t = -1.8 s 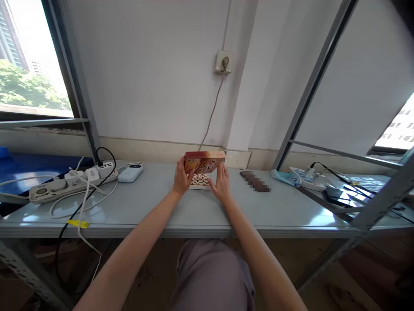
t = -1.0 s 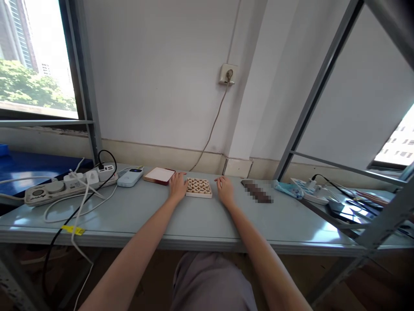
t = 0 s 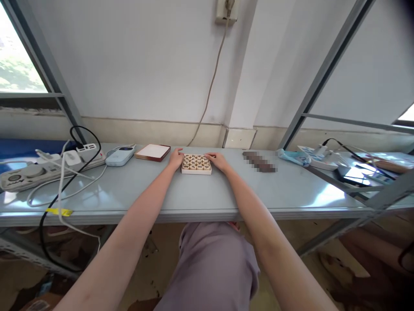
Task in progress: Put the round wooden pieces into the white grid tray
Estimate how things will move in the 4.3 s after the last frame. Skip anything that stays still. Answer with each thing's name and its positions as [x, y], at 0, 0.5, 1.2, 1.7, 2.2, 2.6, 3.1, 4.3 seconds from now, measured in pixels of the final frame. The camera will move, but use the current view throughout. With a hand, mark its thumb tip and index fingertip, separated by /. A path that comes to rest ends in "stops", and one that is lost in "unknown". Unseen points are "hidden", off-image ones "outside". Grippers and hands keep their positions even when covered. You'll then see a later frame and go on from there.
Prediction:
round wooden chess piece: hidden [207, 157] [215, 158] [218, 158] [220, 158] stops
round wooden chess piece: hidden hidden hidden hidden [213, 153] [226, 161] hidden hidden
right hand: [205, 156]/[204, 156] [205, 157]/[202, 155] [218, 157]/[214, 157] [213, 154]/[212, 154] [213, 155]/[213, 153] [229, 160]/[233, 158] [206, 166]/[206, 164] [209, 170]/[206, 167]

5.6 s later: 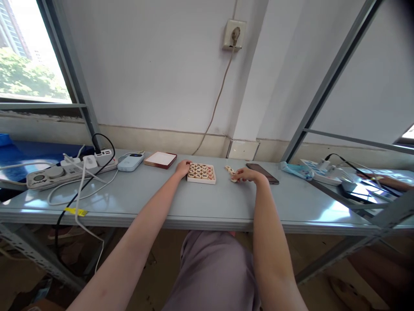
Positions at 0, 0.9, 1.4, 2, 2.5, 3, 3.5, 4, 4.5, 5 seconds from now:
white square tray: [201, 173] [201, 173] [203, 174] [207, 178] stops
round wooden chess piece: hidden hidden hidden [209, 170] [212, 170] [240, 169] hidden hidden hidden hidden
round wooden chess piece: hidden hidden hidden hidden hidden hidden [212, 173] [221, 165] hidden hidden
right hand: [229, 180]/[236, 180] [227, 170]/[221, 167] [239, 171]/[234, 168] [214, 171]/[206, 169] [214, 174]/[210, 170] [242, 169]/[244, 166] [216, 176]/[211, 172] [219, 167]/[220, 164] [225, 170]/[220, 163] [213, 182]/[208, 178]

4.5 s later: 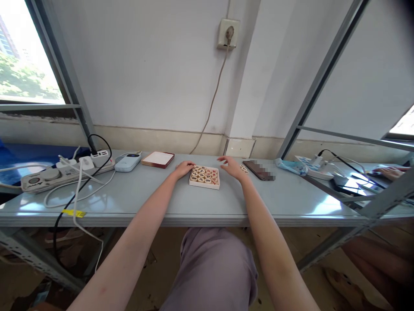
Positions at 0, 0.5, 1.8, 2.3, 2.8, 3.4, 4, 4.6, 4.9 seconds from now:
round wooden chess piece: hidden hidden [208, 178] [208, 179] [219, 160] [232, 173] hidden hidden hidden
right hand: [222, 167]/[217, 161] [211, 180]/[205, 176] [213, 179]/[205, 175] [212, 183]/[204, 180] [218, 163]/[217, 162] [233, 173]/[230, 172] [236, 169]/[234, 166] [236, 168]/[233, 168] [219, 166]/[215, 162]

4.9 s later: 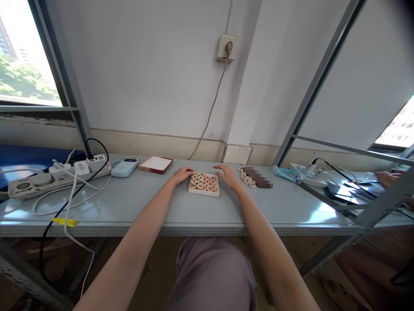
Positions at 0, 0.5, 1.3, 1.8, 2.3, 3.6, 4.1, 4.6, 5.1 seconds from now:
round wooden chess piece: hidden [206, 176] [226, 175] hidden hidden hidden hidden hidden hidden
round wooden chess piece: hidden hidden hidden [207, 178] [239, 168] hidden hidden hidden hidden
round wooden chess piece: hidden hidden hidden hidden hidden [204, 184] [204, 180] [232, 172] hidden
right hand: [217, 172]/[213, 168] [207, 180]/[206, 175] [228, 175]/[229, 176] [208, 178]/[205, 177] [238, 172]/[238, 171] [207, 186]/[199, 179] [206, 183]/[203, 179] [232, 173]/[229, 167] [223, 170]/[219, 163]

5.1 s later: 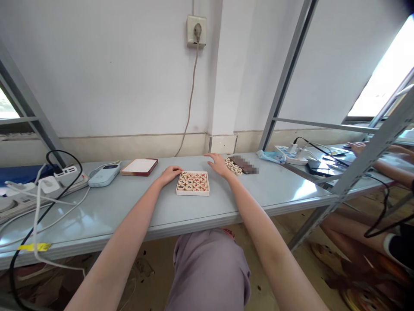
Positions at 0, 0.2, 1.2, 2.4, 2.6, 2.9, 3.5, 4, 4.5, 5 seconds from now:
round wooden chess piece: hidden [190, 182] [218, 168] hidden hidden hidden hidden hidden hidden hidden
round wooden chess piece: hidden hidden hidden [187, 187] [189, 185] [221, 171] hidden hidden hidden hidden
round wooden chess piece: hidden hidden hidden hidden hidden hidden hidden [182, 175] [185, 172] [230, 174]
right hand: [209, 163]/[204, 156] [194, 186]/[188, 181] [218, 167]/[217, 167] [192, 191]/[186, 188] [193, 187]/[188, 182] [219, 171]/[222, 168] [221, 169]/[217, 167] [187, 180]/[181, 176] [186, 174]/[184, 172] [229, 174]/[229, 171]

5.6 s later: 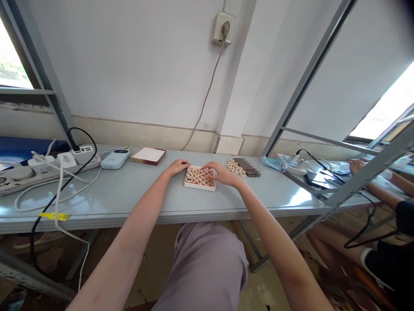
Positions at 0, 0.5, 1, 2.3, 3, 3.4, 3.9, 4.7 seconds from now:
round wooden chess piece: hidden [192, 170] [208, 167] [228, 172] hidden hidden hidden hidden
round wooden chess piece: hidden hidden hidden hidden [191, 173] [191, 172] [216, 162] hidden
right hand: [207, 177]/[202, 172] [194, 172]/[192, 169] [206, 170]/[208, 167] [228, 171]/[228, 164] [196, 176]/[189, 175] [192, 175]/[191, 172] [215, 163]/[218, 161] [214, 161]/[213, 158]

